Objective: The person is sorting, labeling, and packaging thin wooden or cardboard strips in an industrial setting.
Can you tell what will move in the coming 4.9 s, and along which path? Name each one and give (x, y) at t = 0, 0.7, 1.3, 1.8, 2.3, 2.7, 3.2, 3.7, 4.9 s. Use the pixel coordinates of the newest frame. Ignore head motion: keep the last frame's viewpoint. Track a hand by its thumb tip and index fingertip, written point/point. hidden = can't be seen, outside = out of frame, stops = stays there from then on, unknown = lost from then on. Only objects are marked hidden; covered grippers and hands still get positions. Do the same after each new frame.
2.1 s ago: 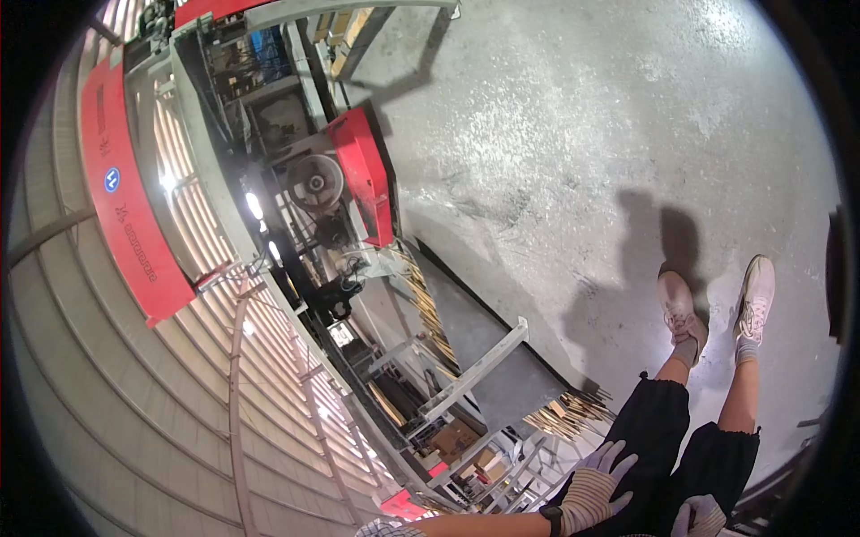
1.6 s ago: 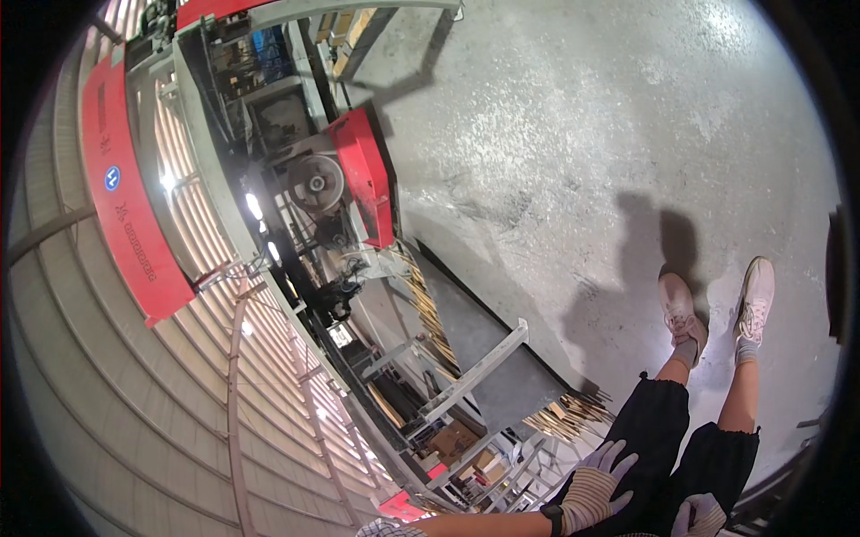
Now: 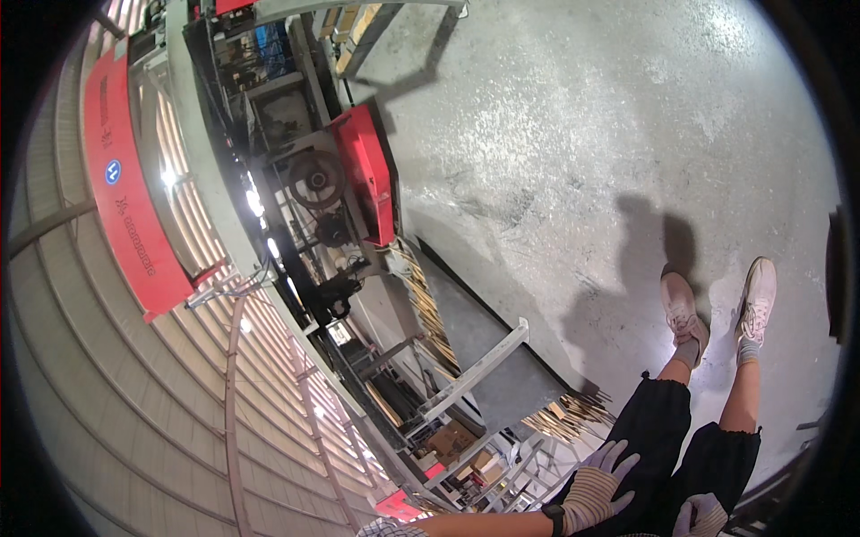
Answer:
right hand: (691, 501)/(690, 503) (697, 457)/(694, 447) (700, 533)/(701, 520) unknown

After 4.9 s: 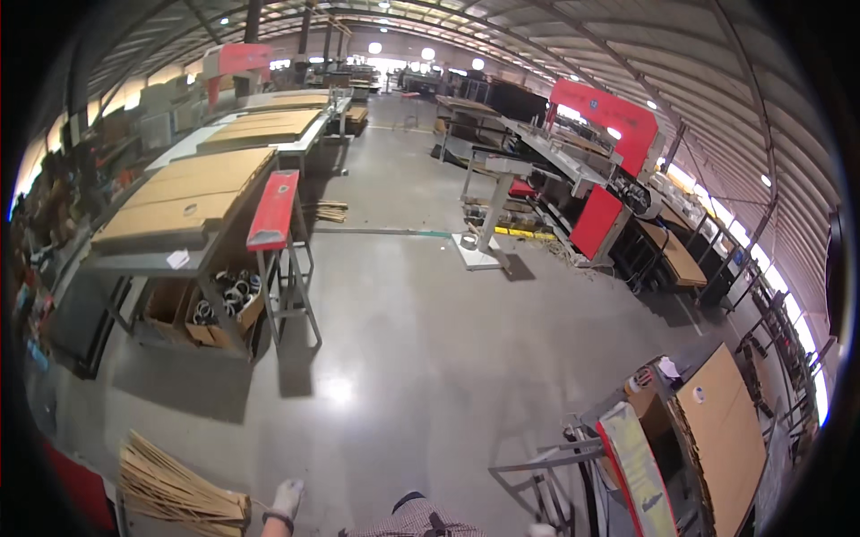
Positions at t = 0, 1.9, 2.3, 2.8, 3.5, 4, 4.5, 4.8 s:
left hand: (301, 482)/(304, 483) (319, 233)/(313, 234) (374, 152)/(374, 155) (375, 158)/(375, 162) (433, 129)/(432, 131) (430, 142)/(428, 146) stops
right hand: (520, 536)/(527, 536) (412, 162)/(411, 167) (430, 187)/(430, 192) (437, 150)/(437, 152) (458, 168)/(458, 170) (463, 150)/(463, 153) (437, 138)/(436, 141) (431, 134)/(431, 137)

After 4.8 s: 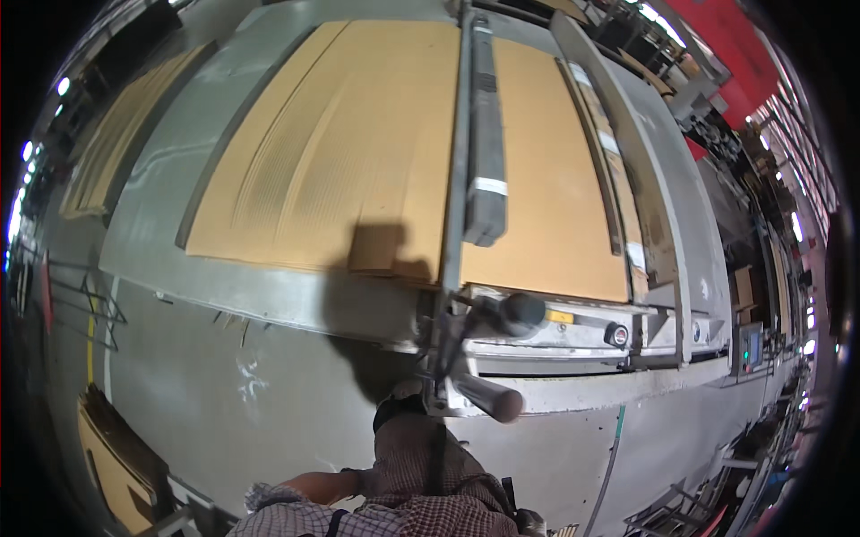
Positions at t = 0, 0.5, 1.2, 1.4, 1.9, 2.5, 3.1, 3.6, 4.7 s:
red-topped metal trestle stool: (706, 528) (706, 528) (706, 528) (706, 528) (706, 528) outside (713, 510) stops
left hand: (385, 464)/(384, 464) (427, 439)/(422, 437) (614, 488)/(612, 486) (645, 512)/(643, 509) (658, 516)/(656, 515) outside (712, 495)/(702, 496) (707, 475)/(700, 472) (714, 533)/(714, 533)
right hand: (514, 514)/(517, 508) outside outside outside outside outside outside outside outside

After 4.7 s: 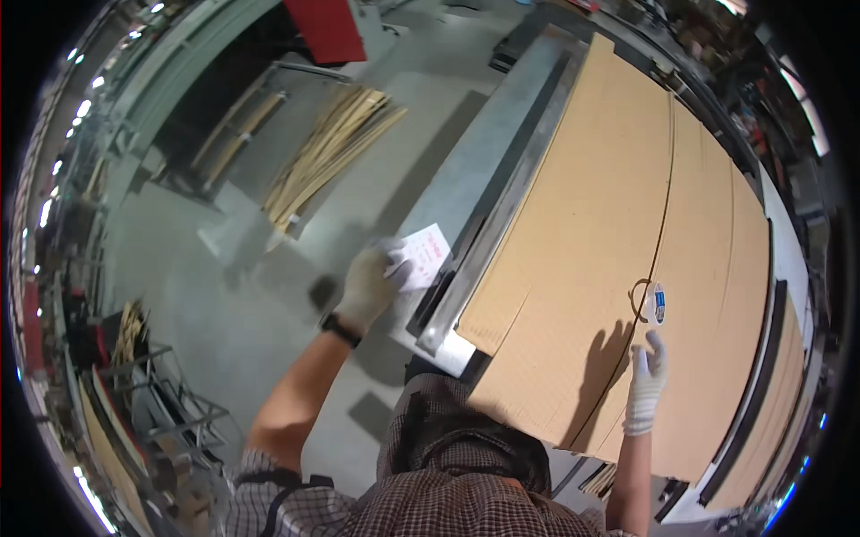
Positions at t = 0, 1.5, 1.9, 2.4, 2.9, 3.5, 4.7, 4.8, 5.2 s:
long knife with metal handle: (433, 298) (431, 397) (481, 404) (484, 347) (484, 347) (457, 387) (440, 394) (428, 401) (418, 453)
square metal weight bar: (508, 201) (508, 201) (509, 196) (536, 130) (530, 146) stops
left hand: (404, 269)/(397, 251) (402, 360)/(413, 327) (409, 338)/(433, 297) (506, 247)/(531, 220) (514, 254)/(518, 243) (497, 284)/(506, 264) (469, 335)/(499, 287) (465, 326)/(496, 279) (420, 376)/(420, 365)
right hand: (636, 350)/(643, 334) (428, 447)/(454, 420) (461, 452)/(487, 435) (456, 370)/(480, 348) (464, 343)/(487, 324) (428, 393)/(454, 378) (424, 400)/(429, 407) (412, 412)/(418, 417) (396, 466)/(405, 471)

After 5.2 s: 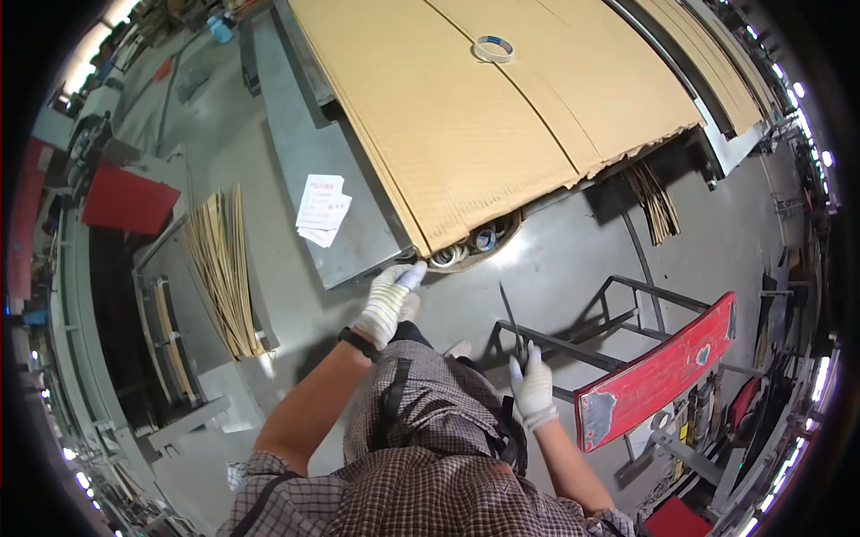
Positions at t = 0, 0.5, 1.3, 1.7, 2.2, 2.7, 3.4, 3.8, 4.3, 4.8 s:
long knife with metal handle: (516, 336) (469, 123) (469, 123) (469, 123) (469, 123) (469, 123) (459, 124) (416, 129) (560, 39) (717, 135)
bundle of cardboard edge strips: (370, 161) (377, 167) (384, 194) (361, 167) (609, 140) (687, 310) (697, 267) (713, 229) (694, 157) hidden
left hand: (426, 264)/(421, 265) (407, 234)/(412, 245) (444, 316)/(453, 319) (395, 233)/(421, 236) (558, 259)/(519, 171) (447, 240)/(416, 220) (468, 172)/(436, 152) (414, 162)/(399, 166) (562, 67)/(555, 69) (717, 149)/(708, 140)
right hand: (513, 359)/(523, 354) (481, 284)/(489, 267) (456, 237)/(451, 242) (448, 357)/(463, 322) (538, 377)/(560, 345) (640, 385)/(644, 380) (668, 326)/(664, 320) (692, 266)/(689, 264) (683, 189)/(686, 185) (718, 149)/(708, 151)

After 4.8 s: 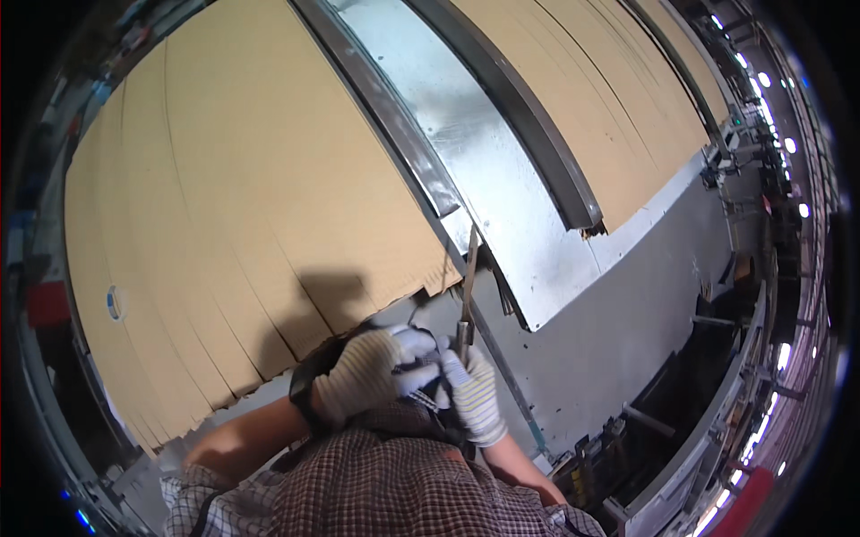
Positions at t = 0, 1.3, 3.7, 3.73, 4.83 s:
long knife with metal handle: (465, 315) (314, 300) (450, 306) (456, 310) (362, 317)
left hand: (425, 370)/(424, 338) (441, 288)/(430, 231) (380, 216)/(381, 205) (381, 213)/(382, 203) (378, 219)/(373, 208)
right hand: (446, 354)/(436, 344) (381, 344)/(366, 303) (468, 325)/(472, 326) (471, 333)/(476, 333) (397, 336)/(409, 319)

